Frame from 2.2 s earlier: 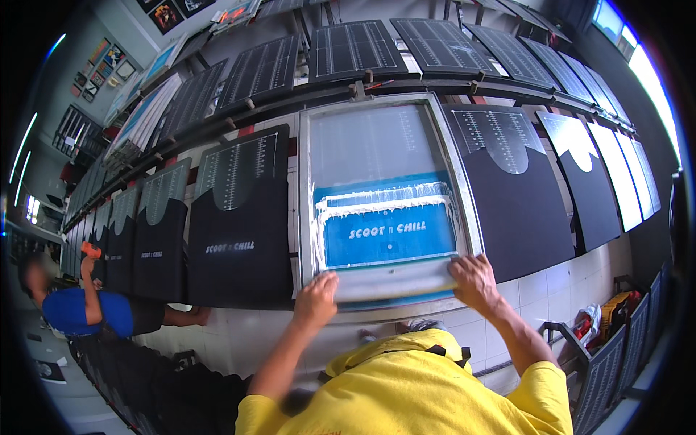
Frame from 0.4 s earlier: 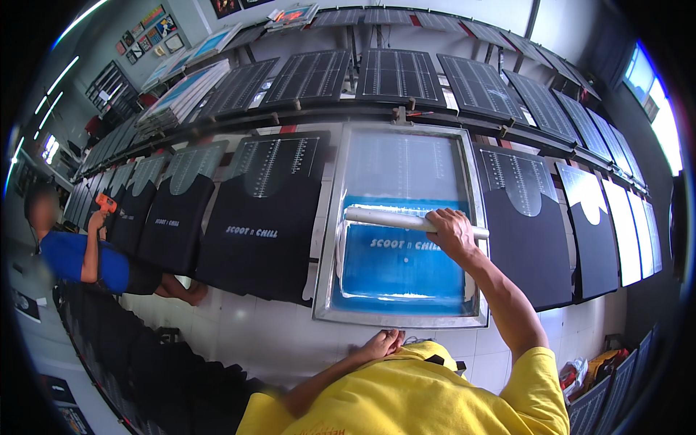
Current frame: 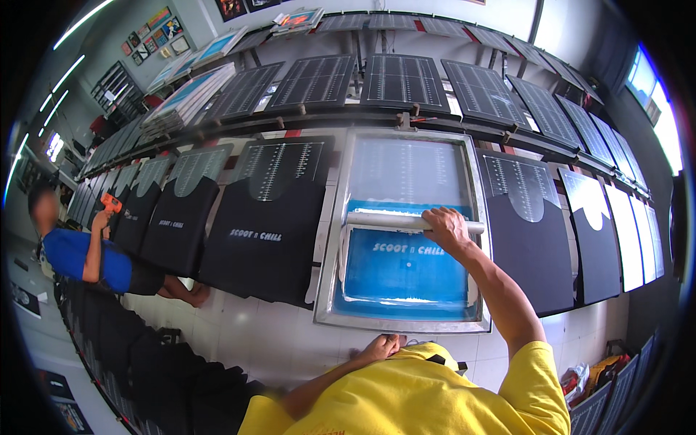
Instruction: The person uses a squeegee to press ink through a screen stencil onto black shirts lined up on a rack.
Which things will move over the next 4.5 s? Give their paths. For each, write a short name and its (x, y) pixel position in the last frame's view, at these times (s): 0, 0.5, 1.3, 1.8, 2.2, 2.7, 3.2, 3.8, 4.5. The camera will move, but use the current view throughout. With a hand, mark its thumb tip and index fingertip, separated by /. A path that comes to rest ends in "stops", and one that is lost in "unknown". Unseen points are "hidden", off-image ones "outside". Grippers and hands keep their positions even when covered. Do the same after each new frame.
squeegee with pale handle and green blade: (414, 223) (411, 265) (414, 263) (413, 274) (410, 311) stops
left hand: (397, 333)/(391, 351) (396, 333)/(390, 351) (396, 335)/(388, 352) (395, 334)/(389, 350) (399, 337)/(392, 349) (390, 346)/(387, 348) (314, 291)/(313, 284) (315, 290)/(312, 284) (351, 321)/(359, 302)
right hand: (426, 232)/(426, 219) (424, 273)/(424, 263) (429, 271)/(424, 263) (430, 282)/(427, 272) (420, 329)/(418, 311) (444, 312)/(452, 294) (488, 293)/(488, 286) (488, 291)/(488, 286) (444, 328)/(435, 302)

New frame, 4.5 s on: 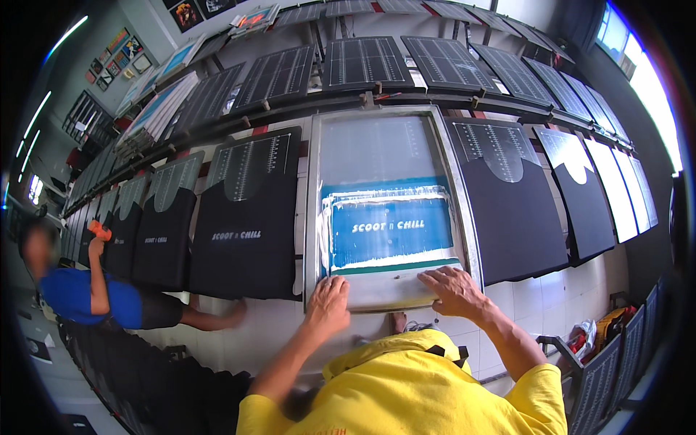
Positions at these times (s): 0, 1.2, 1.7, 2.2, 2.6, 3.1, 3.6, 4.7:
squeegee with pale handle and green blade: (394, 288) (391, 218) (393, 283) (388, 220) (391, 244) (393, 287) (388, 219) (392, 297)
left hand: (341, 306)/(346, 286) (332, 223)/(342, 213) (329, 292)/(341, 277) (330, 228)/(340, 219) (328, 252)/(340, 240) (330, 296)/(342, 283) (330, 226)/(339, 216) (342, 317)/(343, 294)
right hand: (438, 300)/(424, 275) (440, 218)/(439, 212) (450, 289)/(445, 275) (440, 225)/(438, 218) (447, 249)/(445, 239) (451, 289)/(447, 280) (440, 219)/(438, 212) (432, 317)/(441, 287)

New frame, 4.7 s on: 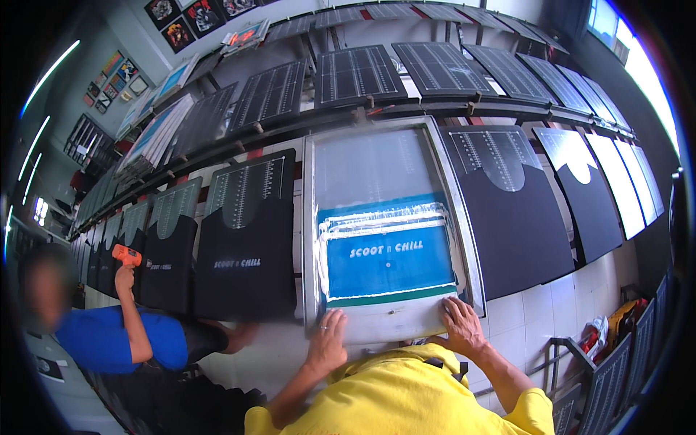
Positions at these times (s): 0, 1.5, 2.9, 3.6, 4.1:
squeegee with pale handle and green blade: (393, 319) (381, 312) (387, 319) (384, 316) (411, 322)
metal screen frame with blue stencil: (383, 221) (377, 218) (380, 217) (379, 220) (403, 214)
left hand: (344, 340)/(344, 318) (307, 292)/(308, 295) (294, 293)/(294, 292) (291, 292)/(295, 304) (309, 301)/(314, 312)
right hand: (434, 336)/(442, 306) (481, 268)/(479, 272) (473, 275)/(472, 271) (472, 272)/(471, 267) (497, 267)/(495, 259)

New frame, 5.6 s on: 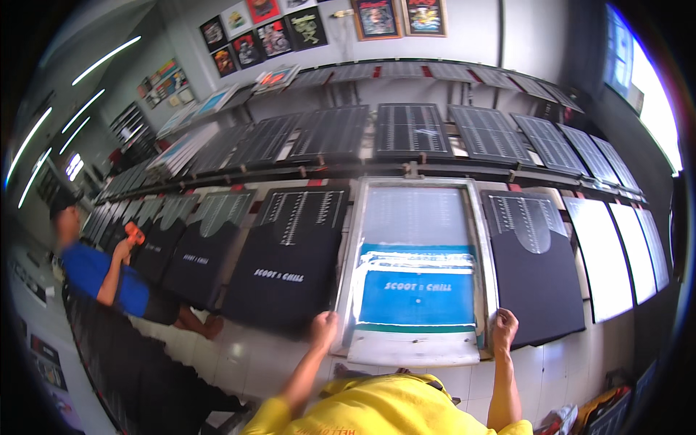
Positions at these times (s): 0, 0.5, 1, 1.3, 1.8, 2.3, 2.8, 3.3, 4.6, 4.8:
squeegee with pale handle and green blade: (413, 346) (414, 348) (413, 349) (414, 346) (412, 344) (413, 347) (412, 336) (420, 319) (421, 324) (420, 336)
left hand: (335, 313)/(334, 318) (336, 314)/(334, 322) (336, 313)/(335, 322) (337, 312)/(335, 318) (389, 382)/(383, 386) (408, 384)/(408, 387) (412, 365)/(417, 371) (410, 365)/(407, 381) stops
right hand: (499, 317)/(498, 310) (501, 317)/(499, 311) (499, 319)/(499, 310) (501, 316)/(502, 303) (437, 371)/(440, 345) (440, 367)/(432, 341) (435, 352)/(433, 330) (439, 329)/(438, 315) (438, 334)/(439, 321) (441, 345)/(437, 331)

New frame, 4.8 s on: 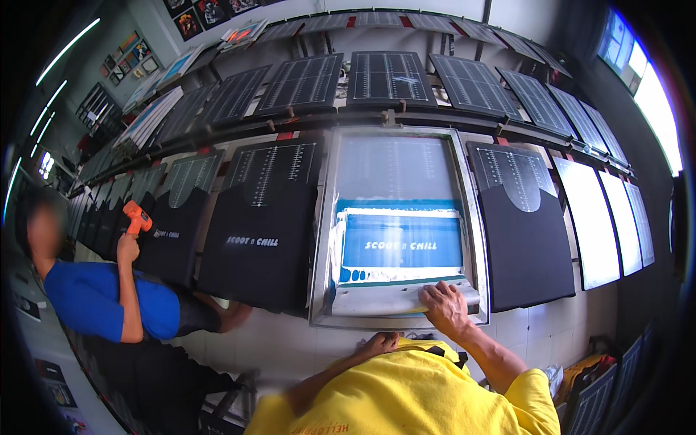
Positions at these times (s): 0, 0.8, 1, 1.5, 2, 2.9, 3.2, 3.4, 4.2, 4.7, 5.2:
squeegee with pale handle and green blade: (406, 298) (403, 238) (405, 282) (403, 310) stops
left hand: (398, 333)/(392, 347) (399, 331)/(393, 346) (397, 333)/(394, 346) (397, 334)/(395, 338) (397, 336)/(393, 342) (326, 335)/(328, 342) (296, 302)/(305, 310) (307, 303)/(308, 305) (313, 303)/(310, 305) (310, 307)/(308, 310) (383, 351)/(380, 353)
right hand: (428, 308)/(424, 293) (422, 250)/(422, 240) (423, 298)/(422, 280) (417, 336)/(420, 309) (481, 286)/(486, 274) (485, 281)/(482, 278) (484, 281)/(482, 278) (483, 280)/(481, 278) (482, 282)/(481, 279) (484, 278)/(486, 272) (420, 342)/(421, 313)

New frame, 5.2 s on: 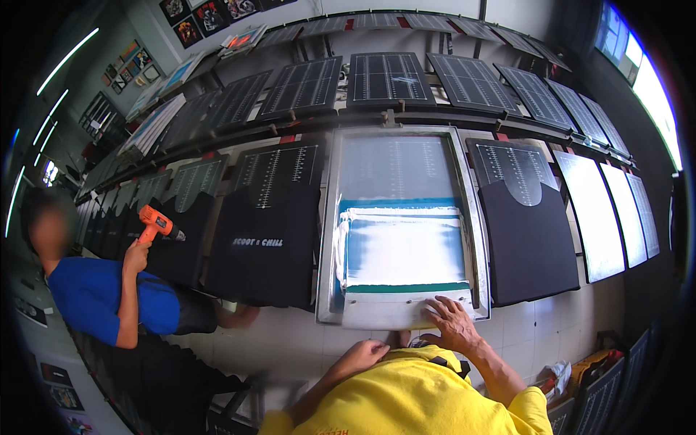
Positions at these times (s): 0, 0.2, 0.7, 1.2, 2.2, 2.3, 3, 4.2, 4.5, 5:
squeegee with pale handle and green blade: (407, 308) (407, 309) (407, 304) (407, 309) (404, 304) (404, 307) (402, 234) (402, 236) (404, 295) (402, 249)
left hand: (388, 348)/(385, 349) (387, 345)/(384, 339) (356, 315)/(364, 299) (355, 309)/(360, 299) (350, 301)/(356, 294) (351, 304)/(357, 297) (350, 234)/(357, 229) (349, 238)/(357, 230) (347, 293)/(355, 284) (350, 248)/(357, 242)
right hand: (425, 338)/(425, 310) (433, 332)/(425, 306) (456, 314)/(451, 290) (461, 315)/(458, 302) (458, 311)/(455, 297) (458, 314)/(455, 300) (453, 238)/(451, 233) (452, 243)/(452, 236) (458, 304)/(455, 286) (453, 258)/(452, 249)

